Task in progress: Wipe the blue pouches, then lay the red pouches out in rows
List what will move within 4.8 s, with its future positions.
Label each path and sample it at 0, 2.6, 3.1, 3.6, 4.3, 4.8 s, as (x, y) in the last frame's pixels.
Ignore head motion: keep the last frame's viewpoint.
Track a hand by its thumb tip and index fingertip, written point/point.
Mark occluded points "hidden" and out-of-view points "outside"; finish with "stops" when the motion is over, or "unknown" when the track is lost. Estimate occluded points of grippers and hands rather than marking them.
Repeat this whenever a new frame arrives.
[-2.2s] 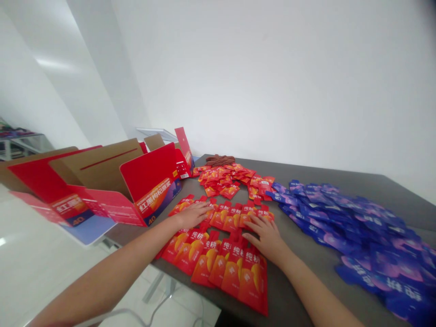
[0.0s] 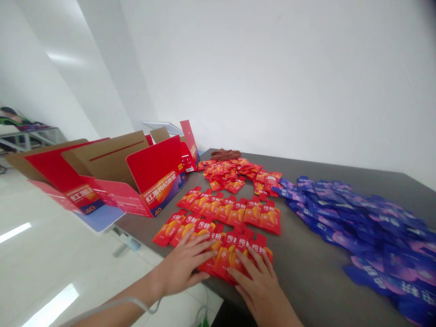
red pouch: hidden (243, 183) (245, 184) (261, 171) (226, 222) (211, 212)
left hand: (207, 277)/(218, 254) (235, 190)/(235, 185) (239, 191)/(239, 187) (241, 185)/(244, 180) (223, 225)/(219, 202) (188, 189)/(189, 188)

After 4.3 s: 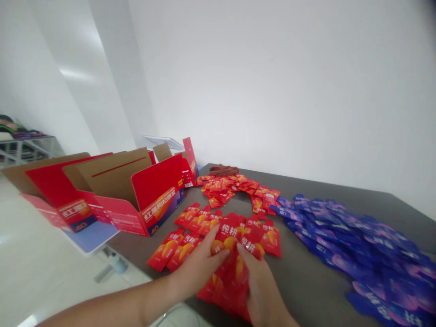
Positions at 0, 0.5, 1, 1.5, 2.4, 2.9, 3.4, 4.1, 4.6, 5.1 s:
red pouch: (227, 243) (211, 231) (199, 223) (199, 222) hidden hidden hidden hidden hidden hidden
small bunch of red pouches: hidden hidden hidden hidden (219, 183) (244, 193) (290, 212) (353, 324) (333, 325) outside
left hand: (224, 247)/(219, 221) (188, 205)/(189, 205) (190, 212)/(189, 207) (213, 201)/(212, 190) (228, 194)/(227, 188) unknown

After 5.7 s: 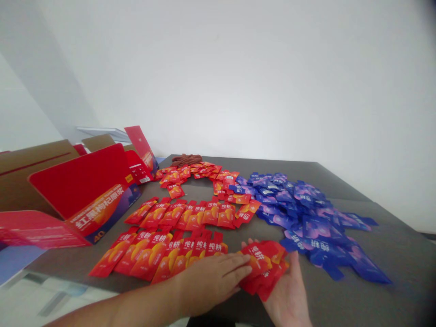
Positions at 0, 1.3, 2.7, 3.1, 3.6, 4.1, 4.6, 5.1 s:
small bunch of red pouches: (266, 266) (258, 282) (269, 274) (216, 219) (196, 213) (202, 213) (224, 217) (217, 215)
left hand: (241, 290)/(251, 272) (247, 293)/(238, 291) (228, 227)/(235, 227) (214, 226)/(210, 208) (197, 211)/(196, 204) (201, 211)/(199, 203) (220, 226)/(220, 210) (202, 233)/(209, 226)
right hand: (289, 248)/(262, 243) (262, 272)/(249, 251) (273, 251)/(260, 245) (230, 201)/(220, 204) (218, 229)/(220, 217) (217, 226)/(217, 218) (223, 215)/(228, 204) (216, 222)/(220, 209)

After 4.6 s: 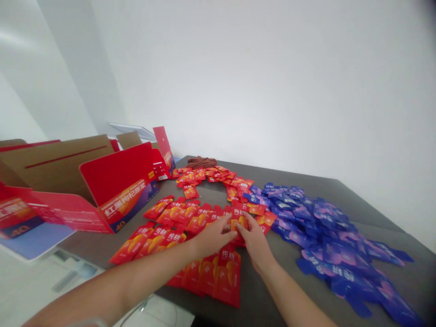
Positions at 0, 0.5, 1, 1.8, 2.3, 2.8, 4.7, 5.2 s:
red pouch: (266, 221) (266, 221) (266, 221) (275, 242) (240, 278) outside (140, 244) (142, 242)
left hand: (235, 234)/(235, 217) (214, 237)/(222, 231) (159, 212)/(163, 205) (90, 287)/(101, 271) unknown
right hand: (238, 222)/(242, 212) (228, 229)/(233, 215) (261, 251)/(261, 241) (282, 244)/(281, 255) unknown

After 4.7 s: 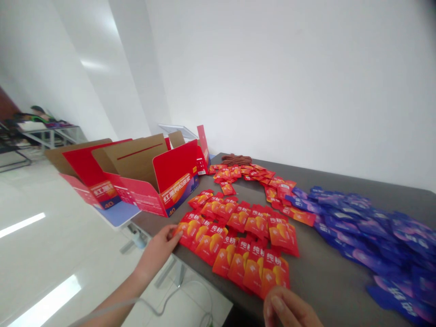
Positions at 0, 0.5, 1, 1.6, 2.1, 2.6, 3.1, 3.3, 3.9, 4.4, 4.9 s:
red pouch: (300, 215) (293, 212) (291, 212) (229, 229) (200, 232) (206, 237) (198, 237) stops
red pouch: hidden hidden hidden hidden hidden hidden hidden hidden (283, 190) (279, 188) (276, 180)

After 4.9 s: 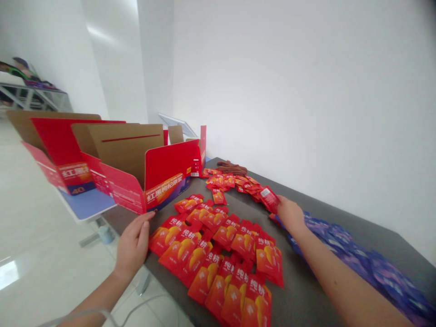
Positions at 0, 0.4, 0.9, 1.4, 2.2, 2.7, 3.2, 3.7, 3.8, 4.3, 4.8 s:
red pouch: (270, 198) (280, 220) (243, 280) (282, 290) (248, 294) (250, 278) (219, 278) (217, 284) stops
left hand: (148, 224)/(154, 216) (155, 215)/(157, 203) (240, 248)/(238, 252) (197, 265)/(208, 263) (214, 293)/(223, 265) (234, 297)/(236, 287) (183, 253)/(187, 255) (158, 238)/(164, 233) (153, 231)/(159, 225) (145, 230)/(152, 225) (146, 230)/(154, 226)
right hand: (271, 204)/(275, 199) (287, 227)/(277, 215) (260, 286)/(250, 264) (295, 288)/(284, 274) (264, 288)/(255, 274) (262, 269)/(252, 275) (230, 259)/(233, 254) (238, 292)/(235, 280) (249, 273)/(245, 262) (287, 239)/(289, 231) (305, 235)/(314, 235)

